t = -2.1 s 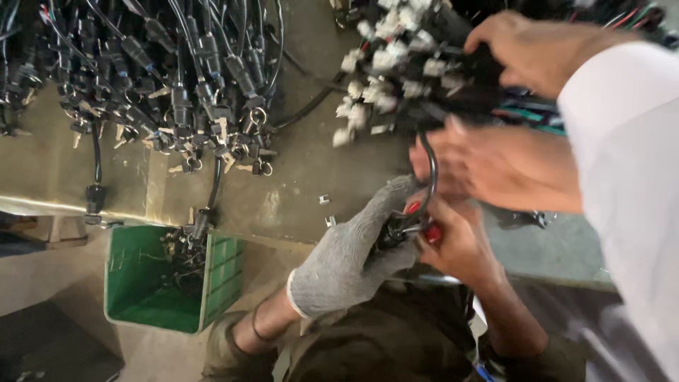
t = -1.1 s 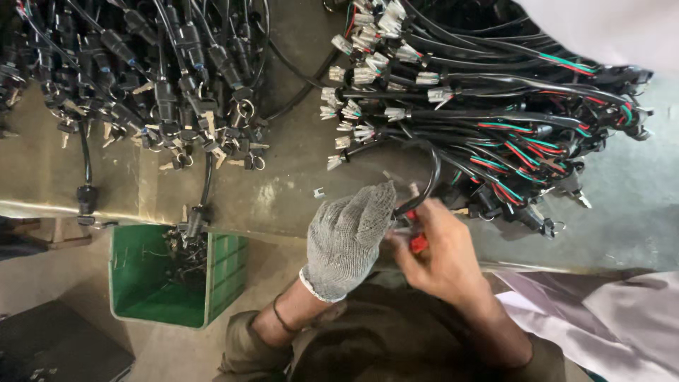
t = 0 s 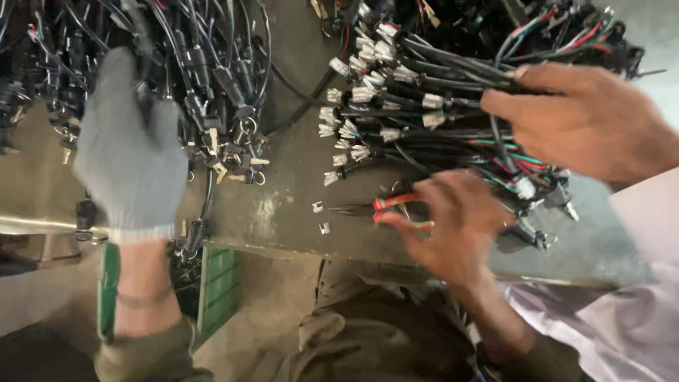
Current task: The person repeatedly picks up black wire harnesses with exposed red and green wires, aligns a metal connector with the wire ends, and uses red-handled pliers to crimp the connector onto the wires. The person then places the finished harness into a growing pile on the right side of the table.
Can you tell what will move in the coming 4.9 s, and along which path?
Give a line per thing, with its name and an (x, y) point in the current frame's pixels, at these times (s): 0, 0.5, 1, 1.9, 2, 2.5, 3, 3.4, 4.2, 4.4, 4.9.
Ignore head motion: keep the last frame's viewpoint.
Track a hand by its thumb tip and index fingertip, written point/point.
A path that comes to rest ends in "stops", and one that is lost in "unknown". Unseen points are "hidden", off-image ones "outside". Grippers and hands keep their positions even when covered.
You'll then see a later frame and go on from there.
black wire harness with key switch: hidden hidden hidden hidden hidden hidden outside (592, 87) (412, 192) (414, 176) (564, 254)
pile of black harnesses with keys: (149, 80) (144, 75) (111, 55) (93, 60) (95, 54) (101, 41) stops
bundle of harnesses with white connectors and red-green wires: (467, 127) (471, 107) (483, 93) (483, 89) (487, 97) stops
left hand: (168, 106)/(128, 58) (287, 106)/(280, 73) (183, 109)/(173, 105) (87, 24)/(94, 53) outside/(81, 6) outside outside (569, 98)/outside (337, 159)/(381, 139) (412, 175)/(428, 174) (513, 283)/(523, 263)
right hand: (380, 215)/(421, 181) (426, 188)/(448, 131) (453, 146)/(468, 103) (441, 139)/(462, 95) (442, 140)/(460, 94) (434, 143)/(459, 90) (435, 148)/(478, 88) (611, 81)/(557, 86) (437, 221)/(437, 204) (425, 208)/(427, 202) outside

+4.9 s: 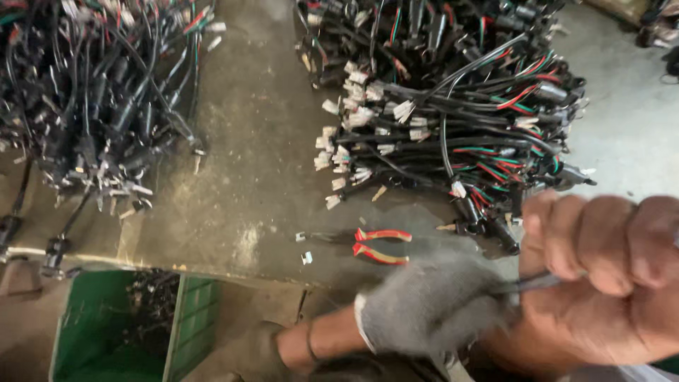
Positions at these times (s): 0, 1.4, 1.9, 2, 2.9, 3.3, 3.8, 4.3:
red-handled pliers: (364, 243) (364, 243) (364, 243) (364, 243) (386, 231) (402, 248) (399, 252) (403, 259)
black wire harness with key switch: (520, 284) (359, 179) (329, 213) (325, 237) (392, 159) (450, 189) (431, 179) (426, 178)
left hand: (478, 314)/(487, 295) (401, 261)/(396, 230) (395, 281)/(415, 253) (393, 301)/(406, 282) (345, 251)/(360, 239) (360, 261)/(375, 235) (377, 277)/(369, 219) (383, 277)/(368, 227)
right hand: (669, 277)/(618, 258) (412, 257)/(403, 241) (403, 288)/(386, 255) (411, 297)/(377, 261) (383, 249)/(400, 225) (407, 264)/(402, 228) (392, 266)/(396, 236) (400, 274)/(408, 253)

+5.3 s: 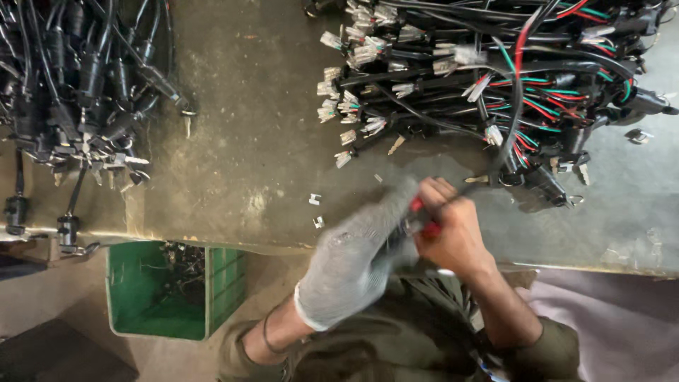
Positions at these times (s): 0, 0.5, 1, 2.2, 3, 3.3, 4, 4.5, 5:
red-handled pliers: (423, 216) (440, 180) stops
black wire harness with key switch: (509, 143) (195, 49) stops
black wire harness with key switch: hidden hidden hidden (403, 206) (497, 231) (328, 149) (294, 182) (317, 135) (294, 158)
left hand: (405, 249)/(399, 189) (239, 150)/(160, 108) (480, 179)/(447, 97) (374, 204)/(389, 185) (416, 239)/(427, 220) (378, 187)/(386, 168) (400, 214)/(391, 189) (396, 207)/(386, 166) (410, 223)/(418, 195)
right hand: (408, 224)/(414, 198) (550, 63)/(546, 28) unknown

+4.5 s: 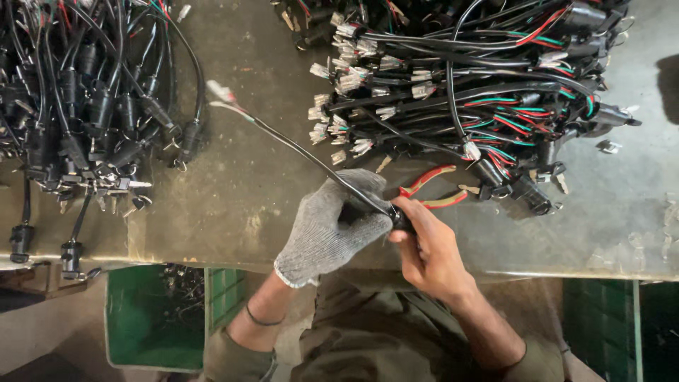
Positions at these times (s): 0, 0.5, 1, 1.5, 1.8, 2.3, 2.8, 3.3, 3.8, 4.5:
red-handled pliers: (419, 194) (419, 194) (419, 194) (407, 202) (435, 198) (414, 224) (407, 228) (410, 229) (413, 232) (401, 197)
black wire harness with key switch: (310, 157) (289, 179) (294, 186) (291, 96) (433, 117) (476, 123) (442, 120) (472, 121) (480, 152) (189, 63)
left hand: (386, 222)/(375, 184) (401, 236)/(406, 209) (398, 241)/(403, 231) (341, 194)/(349, 175) (370, 223)/(385, 207) (370, 238)/(371, 207) (392, 247)/(370, 193) (371, 236)/(372, 189) (396, 272)/(393, 211) (308, 169)/(274, 115)
right hand: (395, 228)/(394, 204) (407, 224)/(405, 215) (400, 243)/(378, 228) (397, 227)/(413, 177) (421, 216)/(427, 193) (398, 216)/(409, 201) (399, 236)/(401, 208) (397, 239)/(410, 216) (396, 240)/(402, 220) (478, 65)/(488, 51)

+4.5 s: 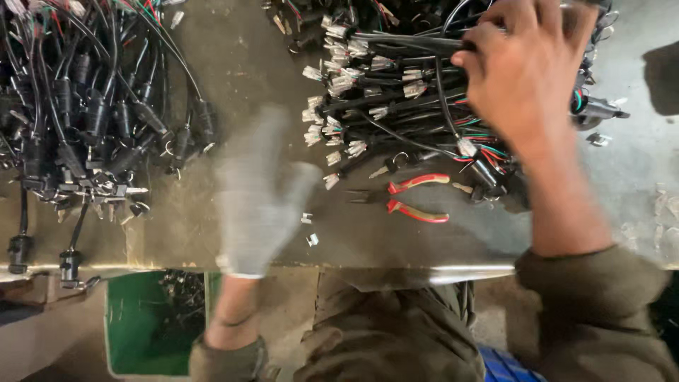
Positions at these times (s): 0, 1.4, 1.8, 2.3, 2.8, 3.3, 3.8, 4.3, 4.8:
black wire harness with key switch: (456, 45) (374, 202) (467, 205) (472, 203) (331, 193) (301, 197) (290, 185) (276, 273) (313, 104)
left hand: (304, 168)/(268, 116) (353, 208)/(362, 178) (443, 238)/(436, 194) (415, 232)/(418, 246) (383, 219)/(385, 203) (409, 239)/(400, 210) (402, 237)/(400, 191) (396, 255)/(402, 244) (361, 195)/(369, 174)
right hand: (468, 62)/(477, 48) (389, 230)/(391, 218) (528, 199)/(468, 182) (626, 89)/(554, 91) (445, 214)/(413, 207) (417, 228)/(406, 206) (411, 228)/(406, 233) (407, 254)/(372, 223) (389, 228)/(412, 181)

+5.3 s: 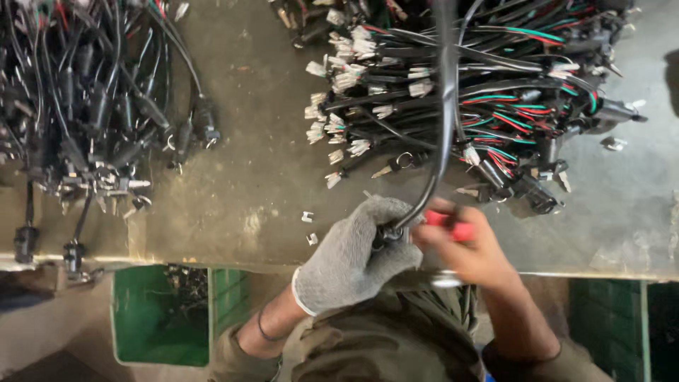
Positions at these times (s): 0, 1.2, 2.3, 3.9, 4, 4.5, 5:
red-handled pliers: (443, 224) (433, 232) (414, 199) (427, 203) stops
black wire harness with key switch: (448, 117) (498, 119) (188, 63) stops
black wire harness with key switch: hidden hidden (478, 57) (417, 259) (373, 245) (526, 294) (393, 113)
left hand: (409, 254)/(401, 213) (387, 242)/(390, 198) (293, 177)/(266, 130) (409, 226)/(417, 194) (366, 221)/(387, 197) (488, 321)/(489, 312) (378, 196)/(401, 180)
right hand: (429, 225)/(425, 215) (424, 235)/(434, 220) (388, 218)/(423, 175) (423, 276)/(408, 251) (394, 258)/(397, 251) (547, 290)/(574, 312) (471, 176)/(497, 111)

